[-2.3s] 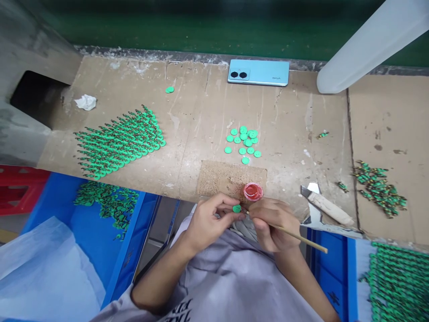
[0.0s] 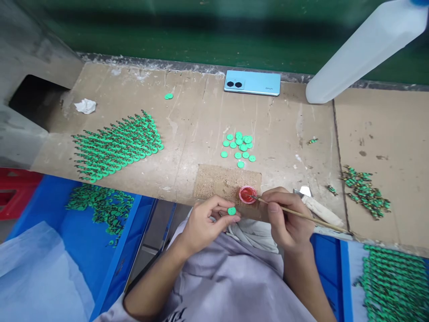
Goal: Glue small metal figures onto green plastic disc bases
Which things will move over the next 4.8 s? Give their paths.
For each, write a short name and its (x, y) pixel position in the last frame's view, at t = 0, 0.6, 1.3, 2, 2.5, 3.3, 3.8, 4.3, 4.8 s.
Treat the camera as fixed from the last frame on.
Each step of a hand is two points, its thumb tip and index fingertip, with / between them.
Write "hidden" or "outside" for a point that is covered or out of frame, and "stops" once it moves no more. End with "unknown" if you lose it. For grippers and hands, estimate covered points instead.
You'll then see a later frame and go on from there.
green plastic disc base: (231, 211) (233, 212) (233, 212) (233, 211) (232, 213) (254, 235) (255, 232) (257, 223) (256, 225)
thin wooden glue brush: (303, 216) (284, 229) (282, 228) (261, 251) (347, 209) (329, 220) (316, 222) (310, 233) (308, 239)
small green and gold metal figure: hidden hidden hidden hidden hidden (290, 209) (288, 210) (268, 224) (273, 229)
left hand: (239, 218)/(232, 210) (240, 217)/(234, 210) (241, 218)/(234, 210) (231, 216)/(235, 210) (239, 219)/(234, 212) (267, 246)/(262, 236) (269, 244)/(263, 231) (273, 231)/(261, 222) (271, 234)/(258, 225)
right hand: (267, 203)/(263, 202) (257, 220)/(249, 227) (254, 220)/(249, 227) (234, 225)/(237, 237) (327, 204)/(331, 201) (277, 209)/(299, 206) (291, 210)/(290, 209) (272, 225)/(295, 227) (269, 234)/(291, 238)

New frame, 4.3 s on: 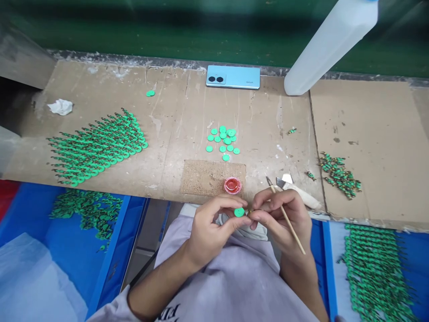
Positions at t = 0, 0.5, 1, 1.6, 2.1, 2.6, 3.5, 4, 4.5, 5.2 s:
green plastic disc base: (239, 212) (239, 213) (235, 210) (238, 211) (240, 216) (242, 226) (246, 233) (244, 236) (242, 234) (243, 239)
thin wooden glue brush: (286, 216) (284, 222) (285, 218) (297, 222) (285, 227) (287, 227) (284, 229) (285, 230) (285, 225) (287, 225)
small green and gold metal figure: (249, 212) (254, 216) (252, 211) (257, 213) (246, 214) (249, 221) (250, 226) (249, 228) (247, 225) (250, 230)
left hand: (254, 218)/(243, 211) (251, 220)/(241, 214) (250, 217)/(236, 211) (254, 220)/(240, 209) (253, 224)/(244, 216) (254, 230)/(243, 228) (252, 235)/(242, 236) (257, 248)/(230, 242) (256, 249)/(229, 240) (257, 252)/(231, 243)
right hand: (253, 212)/(273, 212) (250, 222)/(269, 223) (257, 216)/(268, 215) (262, 215)/(277, 219) (253, 219)/(261, 225) (257, 221)/(262, 228) (257, 221)/(261, 231) (255, 225)/(259, 232) (252, 225)/(261, 225) (256, 227)/(265, 228)

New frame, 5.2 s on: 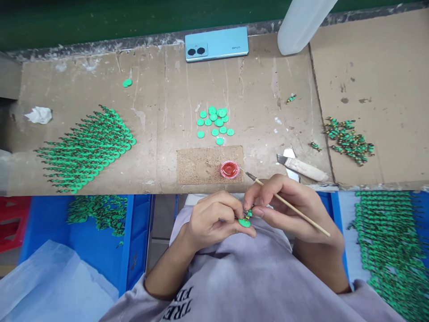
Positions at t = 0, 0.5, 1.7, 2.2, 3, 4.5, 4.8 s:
green plastic disc base: (244, 223) (243, 221) (244, 217) (242, 213) (246, 220) stops
small green and gold metal figure: (249, 214) (247, 213) (246, 207) (243, 201) (247, 209) (249, 210) (250, 210)
left hand: (260, 234)/(232, 229) (259, 231)/(231, 228) (256, 222)/(234, 227) (248, 213)/(235, 224) (260, 229)/(229, 229) (268, 237)/(231, 227) (266, 236)/(232, 229)
right hand: (254, 210)/(265, 209) (254, 210)/(262, 211) (249, 204)/(262, 205) (245, 204)/(256, 203) (247, 206)/(259, 203) (251, 210)/(260, 207) (252, 210)/(261, 207)

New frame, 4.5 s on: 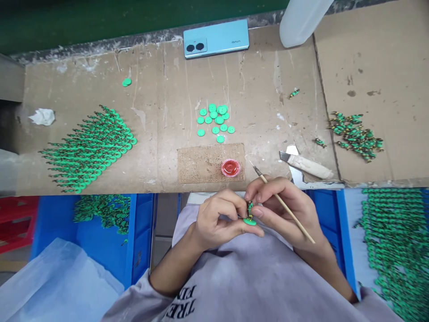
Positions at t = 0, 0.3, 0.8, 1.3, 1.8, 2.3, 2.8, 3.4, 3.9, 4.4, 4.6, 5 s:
green plastic disc base: (249, 222) (249, 221) (248, 221) (248, 221) (251, 224) (251, 224) (249, 225) (245, 224) (249, 227) (219, 226) (215, 225) (208, 222)
thin wooden glue brush: (283, 203) (286, 205) (283, 205) (282, 204) (286, 205) (287, 207) (285, 208) (295, 220) (296, 222) (304, 231) (246, 225) (237, 217)
small green and gold metal figure: (250, 209) (251, 209) (251, 209) (250, 209) (253, 211) (254, 212) (253, 213) (246, 210) (237, 205) (230, 200) (230, 200) (232, 205)
left hand: (269, 237)/(232, 226) (268, 235)/(233, 228) (262, 227)/(224, 231) (262, 227)/(220, 232) (269, 235)/(233, 232) (267, 234)/(234, 233) (264, 232)/(225, 235) (268, 238)/(225, 230) (270, 245)/(233, 232) (228, 229)/(220, 227) (223, 234)/(221, 234) (211, 228)/(219, 233)
right hand: (252, 209)/(261, 206) (253, 209)/(262, 205) (250, 210)/(260, 207) (251, 210)/(259, 207) (255, 213)/(263, 209) (255, 215)/(264, 213) (252, 215)/(261, 213) (268, 222)/(261, 219) (257, 227)/(269, 233) (269, 229)/(260, 225) (239, 220)/(228, 219) (229, 212)/(225, 215)

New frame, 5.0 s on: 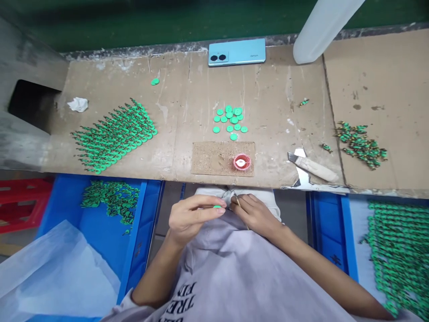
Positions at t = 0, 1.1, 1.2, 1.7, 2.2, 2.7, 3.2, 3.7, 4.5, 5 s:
green plastic disc base: (218, 207) (254, 221) (257, 224) (256, 225) (257, 227) (256, 227) (253, 223) stops
thin wooden glue brush: (242, 213) (305, 208) (305, 208) (304, 205) (306, 204) (304, 205) (301, 206) stops
small green and gold metal figure: (240, 198) (263, 212) (262, 212) (263, 212) (264, 212) (262, 212) (259, 209) (257, 208) (258, 208) (260, 207)
left hand: (220, 213)/(228, 215) (257, 227)/(255, 229) (256, 225)/(254, 231) (257, 225)/(253, 230) (261, 231)/(252, 230) (259, 227)/(251, 230) (254, 222)/(244, 226) (253, 223)/(241, 226) (256, 224)/(239, 225) (253, 217)/(233, 229)
right hand: (235, 207)/(230, 210) (265, 212)/(277, 209) (264, 211)/(277, 207) (260, 210)/(272, 205) (262, 213)/(273, 205) (260, 212)/(271, 205) (255, 208)/(268, 206) (252, 212)/(268, 211) (254, 212)/(275, 219) (256, 213)/(276, 215)

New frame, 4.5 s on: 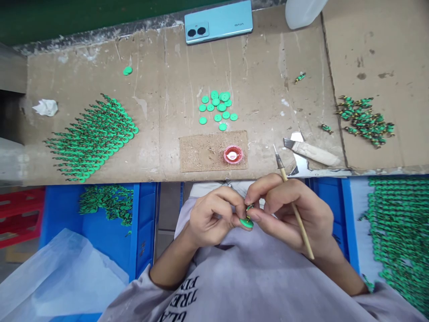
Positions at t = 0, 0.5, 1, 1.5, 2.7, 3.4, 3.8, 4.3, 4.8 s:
green plastic disc base: (247, 223) (246, 222) (252, 222) (254, 223) (251, 216) (256, 213) (253, 213) (251, 214) (256, 213)
thin wooden glue brush: (294, 205) (296, 205) (300, 200) (302, 203) (296, 200) (296, 195) stops
small green and gold metal figure: (249, 211) (251, 208) (257, 210) (259, 211) (255, 205) (257, 199) stops
left hand: (249, 225)/(232, 228) (247, 216)/(226, 232) (256, 222)/(229, 228) (255, 222)/(233, 228) (249, 213)/(229, 225) (255, 213)/(241, 224) (253, 210)/(238, 219) (261, 214)/(226, 216) (265, 221)/(232, 213)
right hand: (246, 213)/(269, 222) (249, 213)/(270, 216) (258, 211)/(274, 212) (260, 213)/(276, 215) (256, 206)/(270, 209) (256, 202)/(269, 201) stops

